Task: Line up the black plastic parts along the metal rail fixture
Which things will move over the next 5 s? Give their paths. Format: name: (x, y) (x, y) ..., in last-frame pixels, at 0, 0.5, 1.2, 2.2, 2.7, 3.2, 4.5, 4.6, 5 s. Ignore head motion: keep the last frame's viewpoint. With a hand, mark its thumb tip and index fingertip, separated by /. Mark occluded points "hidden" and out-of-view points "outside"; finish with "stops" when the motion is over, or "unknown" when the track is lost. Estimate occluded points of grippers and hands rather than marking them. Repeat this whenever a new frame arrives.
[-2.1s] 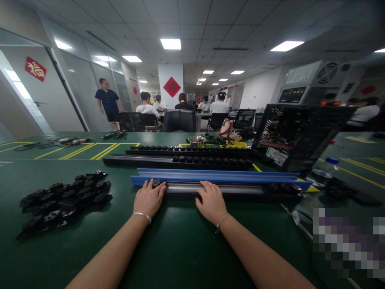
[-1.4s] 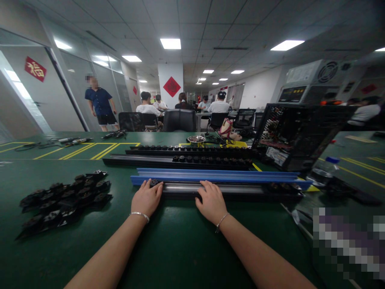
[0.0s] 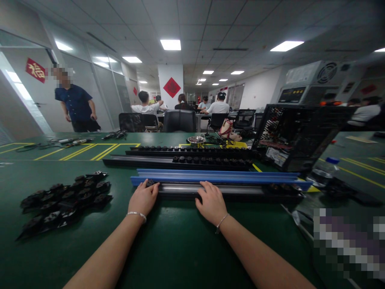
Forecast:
small black plastic part: (149, 184) (147, 183) (142, 184) (97, 185) (101, 188) hidden hidden hidden hidden
small black plastic part: (274, 188) (274, 188) (274, 188) (274, 188) (274, 188) (274, 188) (271, 185) (270, 186) (267, 186)
left hand: (156, 187)/(158, 183) (153, 186)/(156, 184) (149, 184)/(151, 184) (110, 182)/(108, 180) (108, 187)/(101, 187) (156, 185)/(160, 179) (171, 194)/(172, 192) stops

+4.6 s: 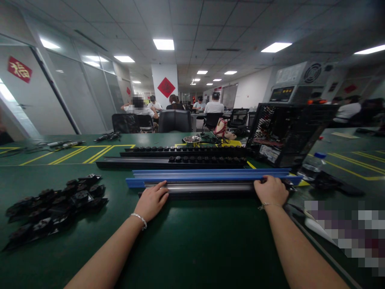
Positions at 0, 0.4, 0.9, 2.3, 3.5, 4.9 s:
small black plastic part: (263, 181) (260, 182) (256, 182) (247, 182) (239, 182) (233, 184)
right hand: (260, 181)/(264, 178) (256, 181)/(260, 178) (253, 181)/(256, 178) (244, 181)/(246, 179) (236, 182)/(238, 179) (228, 183)/(232, 181)

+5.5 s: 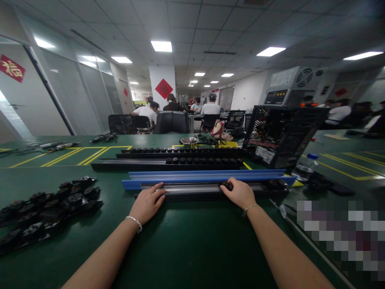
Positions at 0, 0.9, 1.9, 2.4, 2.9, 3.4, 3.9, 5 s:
small black plastic part: (228, 185) (220, 186) (211, 186) (208, 186) (207, 186) (205, 186) (203, 186) (195, 187)
right hand: (223, 186)/(229, 188) (215, 187)/(221, 188) (213, 188)/(212, 184) (211, 187)/(210, 184) (212, 187)/(209, 183) (209, 188)/(207, 185) (208, 188)/(206, 185) (201, 193)/(198, 188)

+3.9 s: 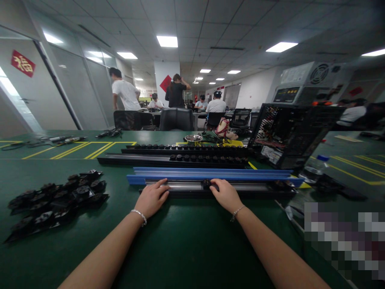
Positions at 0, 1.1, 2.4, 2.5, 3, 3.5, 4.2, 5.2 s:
small black plastic part: (206, 184) (199, 184) (191, 185) (191, 185) (189, 185) (187, 185) (184, 184) (180, 183)
left hand: (168, 192)/(170, 189) (168, 192)/(171, 188) (173, 200)/(176, 190) (174, 201)/(179, 190) (176, 203)/(183, 186) (176, 203)/(184, 186) unknown
right hand: (212, 186)/(210, 183) (204, 191)/(202, 186) (197, 195)/(194, 186) (196, 195)/(193, 186) unknown

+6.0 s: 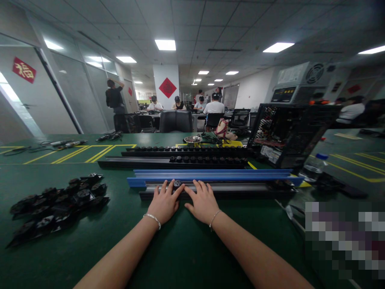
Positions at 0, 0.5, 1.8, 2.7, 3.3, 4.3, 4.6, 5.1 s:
small black plastic part: (177, 184) (174, 184) (168, 184) (161, 184) (160, 184) (154, 185) (152, 184) (148, 185)
left hand: (176, 201)/(184, 185) (176, 200)/(180, 186) (175, 200)/(174, 184) (171, 192)/(168, 183) (171, 194)/(166, 182) (164, 191)/(160, 182) (161, 190)/(160, 183) (157, 187)/(156, 182)
right hand: (185, 205)/(185, 187) (186, 204)/(187, 189) (189, 200)/(189, 190) stops

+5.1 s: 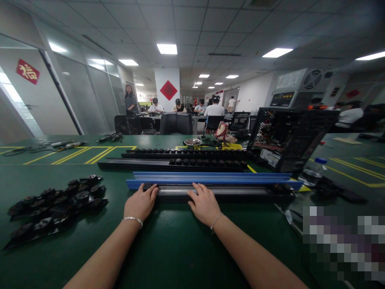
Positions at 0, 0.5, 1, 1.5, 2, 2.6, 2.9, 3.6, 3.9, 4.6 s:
small black plastic part: (147, 187) (146, 187) (144, 187) (140, 187) (106, 184) hidden hidden hidden hidden hidden
small black plastic part: (279, 189) (279, 189) (279, 189) (279, 189) (279, 189) (279, 189) (279, 189) (275, 188) (271, 187) (264, 187)
left hand: (156, 190)/(155, 184) (153, 189)/(154, 185) (151, 189)/(152, 185) (147, 189)/(149, 185) (118, 184)/(115, 179) (133, 184)/(128, 176) (170, 198)/(172, 185) (170, 201)/(173, 188) stops

